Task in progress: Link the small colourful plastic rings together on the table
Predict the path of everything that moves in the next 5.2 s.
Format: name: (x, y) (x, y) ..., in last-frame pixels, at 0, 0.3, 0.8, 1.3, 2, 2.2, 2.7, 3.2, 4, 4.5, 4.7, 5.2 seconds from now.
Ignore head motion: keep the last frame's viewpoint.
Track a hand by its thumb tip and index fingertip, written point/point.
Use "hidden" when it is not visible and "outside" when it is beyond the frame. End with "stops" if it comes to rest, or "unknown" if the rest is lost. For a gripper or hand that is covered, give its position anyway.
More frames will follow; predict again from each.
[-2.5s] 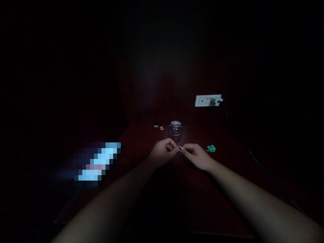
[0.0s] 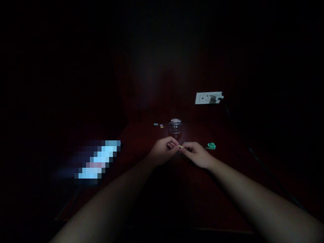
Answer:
yellow plastic ring: (181, 147) (180, 147) (180, 147) (160, 136) (159, 137) (159, 138) (159, 141) stops
left hand: (180, 149)/(179, 147) (179, 147)/(179, 147) (180, 147)/(180, 146) (160, 136)/(159, 136) (158, 136)/(158, 137) (159, 138)/(158, 138) (157, 139)/(157, 139) (161, 141)/(162, 140) (157, 130)/(158, 127) (158, 128)/(159, 125) (157, 128)/(158, 126) (155, 123)/(155, 123)

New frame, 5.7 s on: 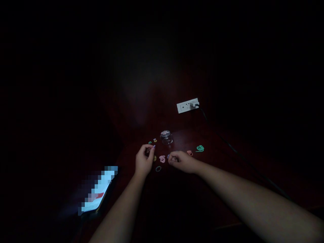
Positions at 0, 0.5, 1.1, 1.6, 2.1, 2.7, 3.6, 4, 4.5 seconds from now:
purple plastic ring: (154, 147) (170, 158) (170, 161) (166, 158) (166, 157) (169, 157) (171, 161) stops
left hand: (154, 149)/(154, 148) (172, 161)/(171, 159) (173, 163)/(171, 159) (168, 158)/(167, 157) (167, 157)/(166, 157) (170, 159)/(169, 159) (170, 161)/(172, 160) (171, 162)/(172, 161) (170, 165)/(173, 159)
right hand: (170, 163)/(170, 165) (172, 159)/(172, 156) (173, 162)/(176, 161) (170, 160)/(170, 160) (171, 159)/(169, 156) (170, 161)/(170, 162) (171, 161)/(174, 164) stops

